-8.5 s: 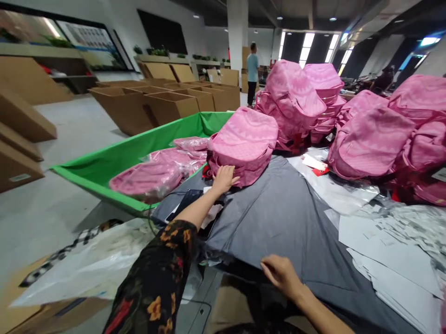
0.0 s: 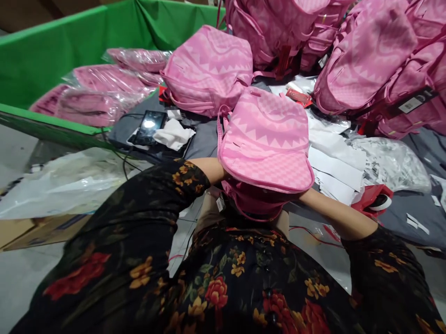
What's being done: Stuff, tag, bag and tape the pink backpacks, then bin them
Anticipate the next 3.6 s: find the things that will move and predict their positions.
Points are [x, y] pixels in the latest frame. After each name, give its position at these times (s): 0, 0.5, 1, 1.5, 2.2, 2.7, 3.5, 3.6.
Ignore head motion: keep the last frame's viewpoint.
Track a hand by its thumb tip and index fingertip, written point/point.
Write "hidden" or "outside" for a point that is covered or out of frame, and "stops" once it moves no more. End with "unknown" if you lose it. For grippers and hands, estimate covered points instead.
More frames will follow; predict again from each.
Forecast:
pink patterned backpack: hidden hidden [264, 157] [264, 164] [261, 169] [258, 160] [281, 143] [278, 144]

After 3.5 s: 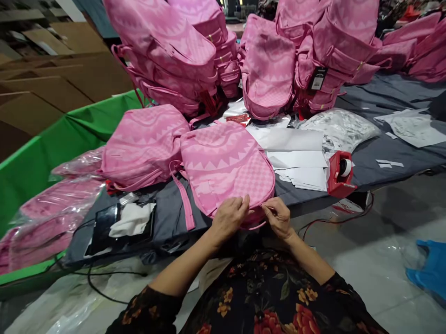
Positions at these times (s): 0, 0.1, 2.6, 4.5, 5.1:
pink patterned backpack: [226, 170] [226, 171] [222, 180] hidden [212, 179]
left hand: [251, 209]/[250, 198] [243, 211]/[250, 202] [247, 225]/[251, 224] unknown
right hand: [264, 206]/[261, 207] [275, 191]/[274, 193] [230, 227]/[238, 232] [233, 229]/[229, 226] [250, 185]/[248, 172]

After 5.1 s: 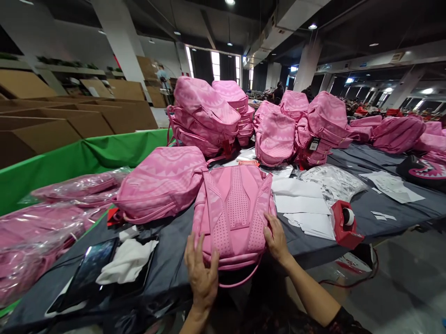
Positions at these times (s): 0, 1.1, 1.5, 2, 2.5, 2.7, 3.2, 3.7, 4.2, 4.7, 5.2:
pink patterned backpack: [234, 216] [233, 218] [232, 211] [227, 206] stops
small white tissue paper: hidden hidden hidden hidden hidden hidden [309, 226] [312, 226] [284, 260] [277, 264] [287, 288]
left hand: [213, 246]/[204, 230] [241, 286]/[249, 277] [242, 259]/[238, 268] [258, 276]/[261, 267] [261, 254]/[256, 255] [252, 264]/[248, 262] [246, 275]/[242, 268] [245, 291]/[248, 273] [296, 268]/[291, 255] [262, 260]/[268, 264] [257, 254]/[252, 257]
right hand: [264, 226]/[261, 212] [266, 269]/[267, 255] [263, 260]/[264, 261] [274, 266]/[273, 264] [272, 257]/[269, 259] [291, 214]/[289, 217] [301, 220]/[306, 217] [310, 211]/[314, 219] [280, 265]/[286, 261] [275, 248]/[272, 254] [276, 272]/[279, 280]

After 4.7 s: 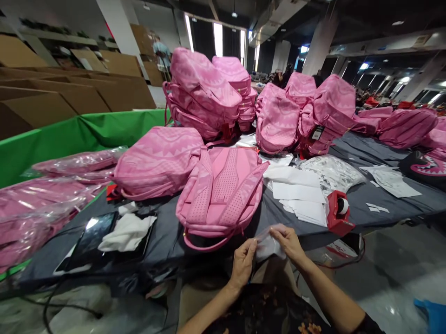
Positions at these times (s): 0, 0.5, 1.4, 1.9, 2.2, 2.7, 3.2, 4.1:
small white tissue paper: [269, 244] [277, 265] [246, 240] [249, 252] [244, 249] [242, 247] [254, 239] [253, 247]
left hand: [255, 239]/[261, 244] [251, 234]/[246, 237] [246, 247]/[248, 245] [242, 248]/[242, 248] [237, 242]/[229, 237] [237, 234]/[233, 235] [238, 228]/[236, 231] [239, 228]/[236, 229]
right hand: [268, 230]/[265, 236] [268, 252]/[270, 259] [245, 227]/[247, 235] [243, 230]/[247, 234] [241, 229]/[245, 234] [239, 227]/[244, 232] [250, 216]/[253, 221] [246, 221]/[245, 224]

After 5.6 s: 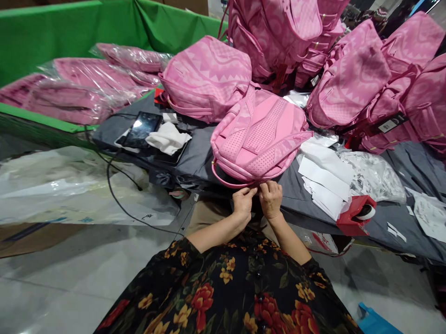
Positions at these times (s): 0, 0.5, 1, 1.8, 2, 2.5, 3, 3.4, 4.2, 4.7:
pink patterned backpack: [259, 136] [259, 136] [259, 136] [259, 136] [259, 136] [259, 136] [259, 136] [259, 136] [259, 136] [267, 156]
small white tissue paper: [257, 199] [254, 195] [261, 197] [265, 203] [266, 203] [271, 202] [263, 197] [265, 199] [263, 203] [273, 220]
left hand: [259, 187]/[255, 191] [254, 189]/[251, 186] [264, 187]/[261, 184] [260, 188]/[259, 192] [263, 190]/[260, 192] [268, 190]/[264, 190] [267, 190]/[264, 185] [263, 186]/[261, 189] [262, 185]/[259, 188] [230, 212]/[228, 211]
right hand: [262, 186]/[259, 188] [260, 186]/[259, 189] [262, 184]/[263, 188] [364, 223]/[359, 231] [366, 231]/[362, 238] [290, 193]/[287, 199] [265, 186]/[264, 187] [266, 187]/[265, 191] [260, 185]/[263, 192] [267, 209]/[268, 206]

